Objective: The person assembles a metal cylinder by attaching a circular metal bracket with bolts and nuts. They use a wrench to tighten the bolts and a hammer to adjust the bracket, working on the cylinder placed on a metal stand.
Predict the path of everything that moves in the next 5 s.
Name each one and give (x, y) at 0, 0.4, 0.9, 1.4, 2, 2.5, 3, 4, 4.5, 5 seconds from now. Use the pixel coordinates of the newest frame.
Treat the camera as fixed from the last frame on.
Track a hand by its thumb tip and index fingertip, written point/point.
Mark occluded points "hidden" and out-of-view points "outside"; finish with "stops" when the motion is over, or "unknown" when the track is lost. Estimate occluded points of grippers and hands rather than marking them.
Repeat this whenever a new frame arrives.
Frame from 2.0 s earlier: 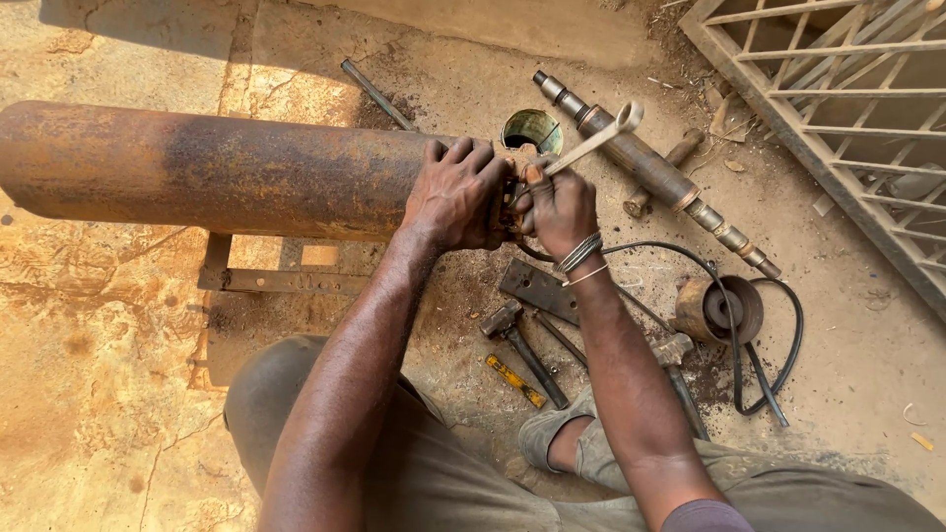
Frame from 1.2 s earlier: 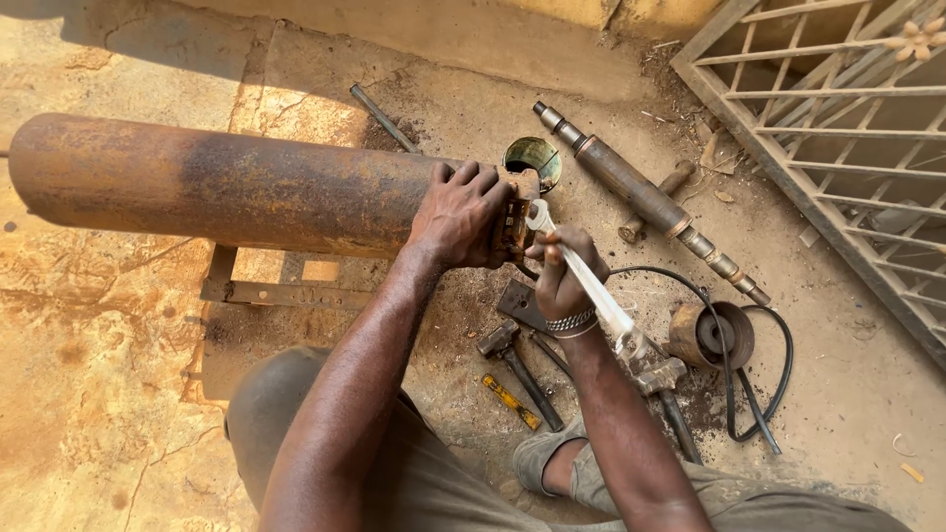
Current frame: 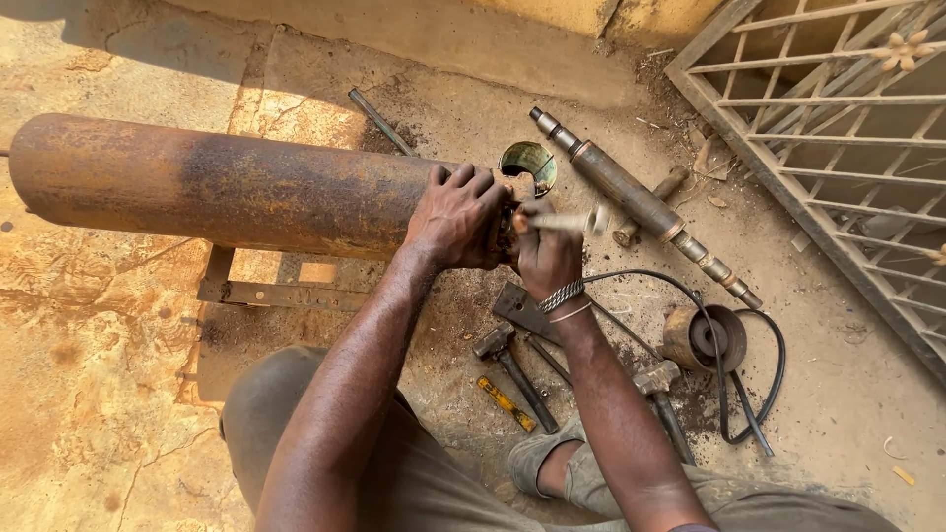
silver combination wrench: (559, 222) (519, 303) (550, 286) (561, 206) (573, 217) (585, 201) (561, 226) (534, 264) (523, 284) (536, 294)
right hand: (522, 216)/(520, 215) (496, 268)/(503, 253) (526, 254)/(531, 241) (525, 206)/(521, 201) (534, 209)/(532, 206) (545, 196)/(543, 193) (527, 210)/(525, 204) (514, 227)/(515, 220) (503, 255)/(509, 241) (511, 266)/(514, 254)

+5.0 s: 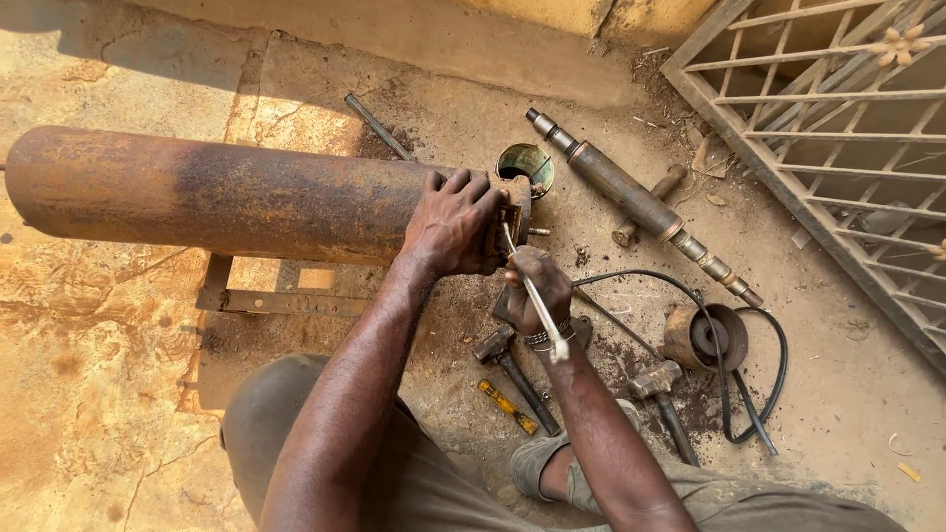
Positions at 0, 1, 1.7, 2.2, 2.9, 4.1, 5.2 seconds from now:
silver combination wrench: (535, 297) (573, 186) (575, 221) (558, 191) (573, 184) (555, 190) (544, 157)
right hand: (509, 269)/(512, 257) (540, 202)/(533, 199) (536, 208)/(534, 205) (526, 200)/(523, 204) (535, 204)/(531, 200) (520, 199)/(516, 199) (526, 183)/(524, 180)

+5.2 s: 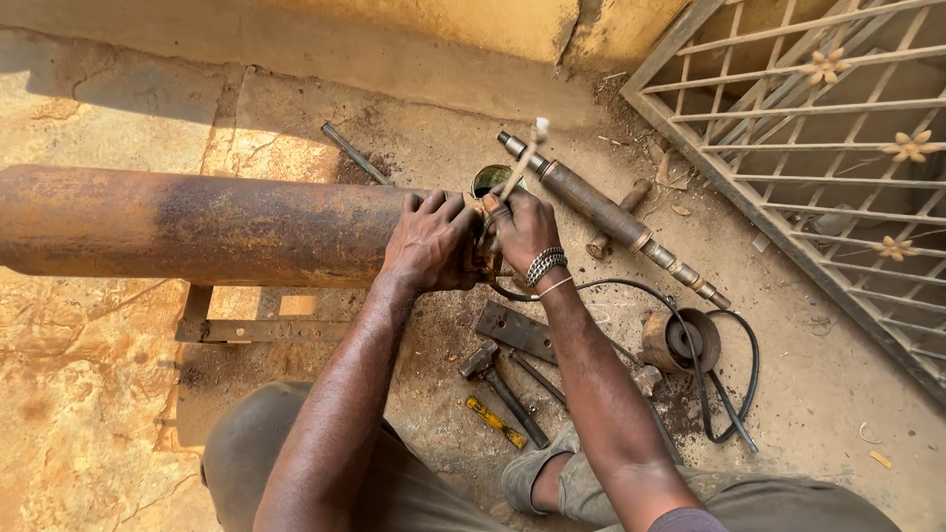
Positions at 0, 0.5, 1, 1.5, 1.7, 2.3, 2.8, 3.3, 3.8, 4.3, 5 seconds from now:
large rusty metal cylinder: (236, 231) (249, 234) (262, 232) (268, 231) (248, 236) (257, 234) (257, 232) (258, 235) (264, 235) (245, 234) (252, 225)
silver combination wrench: (514, 177) (507, 308) (509, 338) (519, 341) (524, 342) (541, 347) (541, 347) (541, 347) (541, 347) (517, 344) (554, 377)
black power cable: (670, 303) (670, 303) (670, 303) (670, 303) (640, 342) (667, 378) stops
left hand: (476, 289)/(468, 222) (471, 223)/(459, 187) (501, 275)/(491, 208) (487, 223)/(485, 217) (476, 214)/(471, 206) (414, 245)/(420, 238) (467, 244)/(474, 204) (443, 238)/(463, 214) (451, 230)/(456, 217) (462, 231)/(480, 201) (466, 213)/(473, 194)
right hand: (499, 203)/(498, 199) (494, 311)/(487, 311) (510, 272)/(503, 274) (545, 235)/(509, 223) (521, 246)/(497, 251) (406, 343)/(405, 337) (485, 278)/(470, 284) (509, 262)/(503, 258) (488, 311)/(488, 310) (505, 353)/(510, 321) (528, 363)/(534, 350)

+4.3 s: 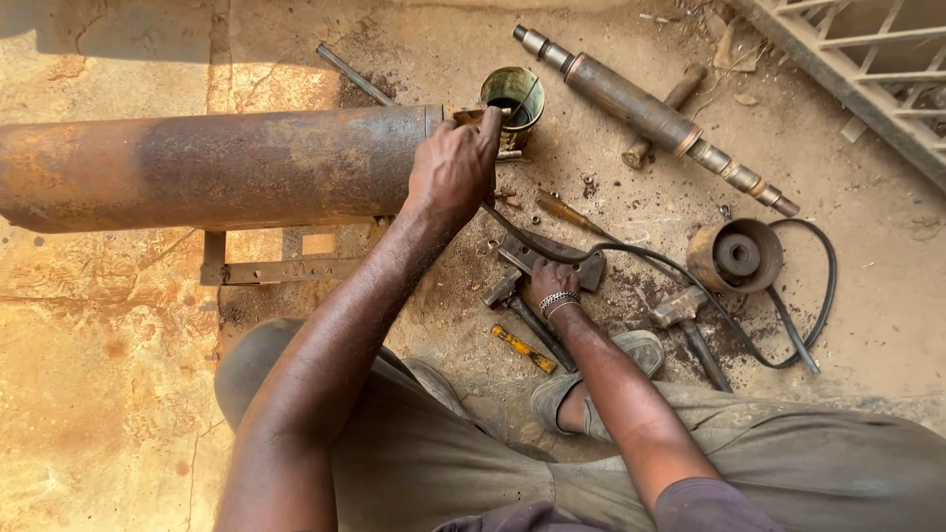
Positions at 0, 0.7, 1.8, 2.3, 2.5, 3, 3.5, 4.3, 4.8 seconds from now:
silver combination wrench: (523, 267) (500, 310) (580, 212) (591, 214) (598, 217) (662, 212) (666, 219) (650, 230) (454, 238)
left hand: (468, 146)/(486, 108) (473, 125)/(479, 101) (474, 149)/(466, 138) (444, 133)/(461, 89) (479, 108)/(459, 102) (478, 115)/(472, 99) (473, 121)/(471, 106) (474, 124)/(485, 111) (469, 216)/(462, 103)
right hand: (534, 276)/(538, 243) (544, 287)/(550, 273) (573, 167)/(577, 160) (574, 168)/(579, 162) (576, 164)/(580, 158) (605, 153)/(609, 147) (599, 153)/(602, 146) (584, 153)/(588, 146) (487, 199)/(493, 189)

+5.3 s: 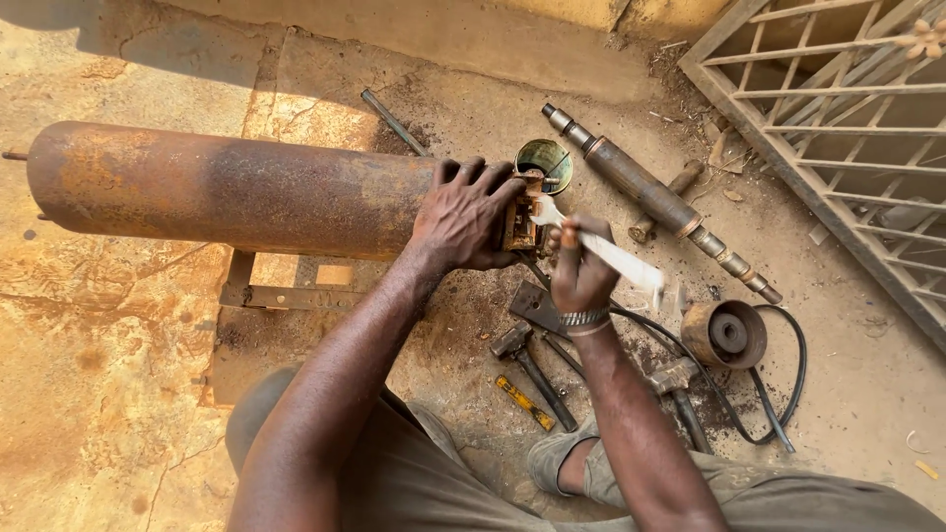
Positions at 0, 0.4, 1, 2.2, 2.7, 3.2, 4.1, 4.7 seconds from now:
large rusty metal cylinder: (278, 197) (276, 197) (282, 196) (284, 197) (284, 196) (289, 200) (319, 194) (315, 198)
silver combination wrench: (599, 247) (547, 275) (544, 278) (547, 213) (525, 295) (525, 344) (529, 326) (532, 314)
left hand: (515, 267)/(517, 179) (517, 262)/(521, 181) (513, 265)/(518, 176) (508, 256)/(517, 178) (509, 273)/(516, 180) (507, 252)/(515, 165) (519, 228)/(530, 185) (494, 234)/(526, 160)
right hand: (573, 220)/(568, 218) (526, 237)/(526, 229) (524, 227)/(524, 220) (519, 219)/(519, 217) (515, 253)/(514, 247) (483, 328)/(487, 313) (576, 224)/(545, 192) (585, 248)/(577, 250)

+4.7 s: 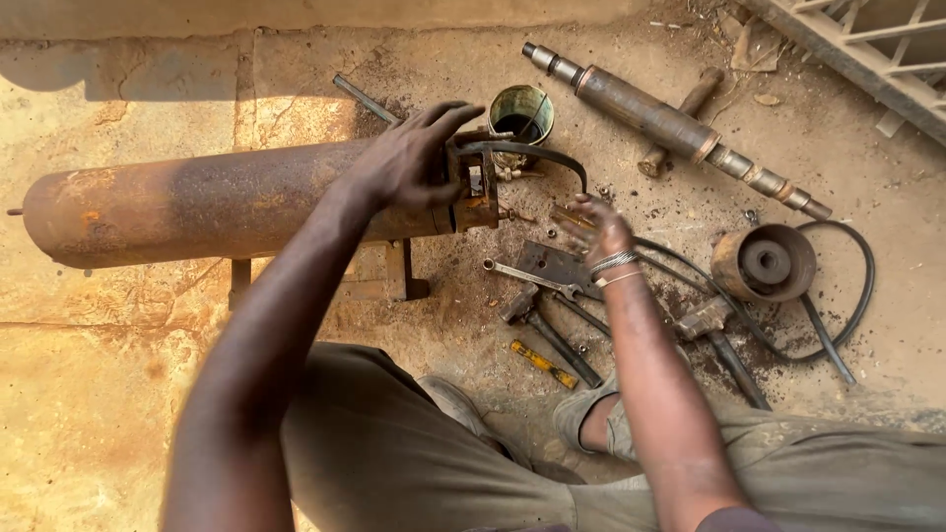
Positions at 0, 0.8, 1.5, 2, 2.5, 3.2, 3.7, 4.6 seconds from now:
large rusty metal cylinder: (259, 201) (293, 197) (258, 203) (255, 206) (259, 203) stops
left hand: (463, 199)/(483, 113) (440, 258)/(466, 198) (433, 136)/(430, 123) (482, 192)/(489, 173) (484, 178)/(478, 140) (478, 180)/(475, 130) (478, 162)/(489, 117) (484, 159)/(497, 113)
right hand: (584, 193)/(578, 197) (577, 216)/(585, 198) (554, 196)/(561, 185) (490, 182)/(492, 175) (498, 158)/(528, 147) (477, 158)/(518, 142) (480, 157)/(512, 138) (482, 148)/(504, 137)

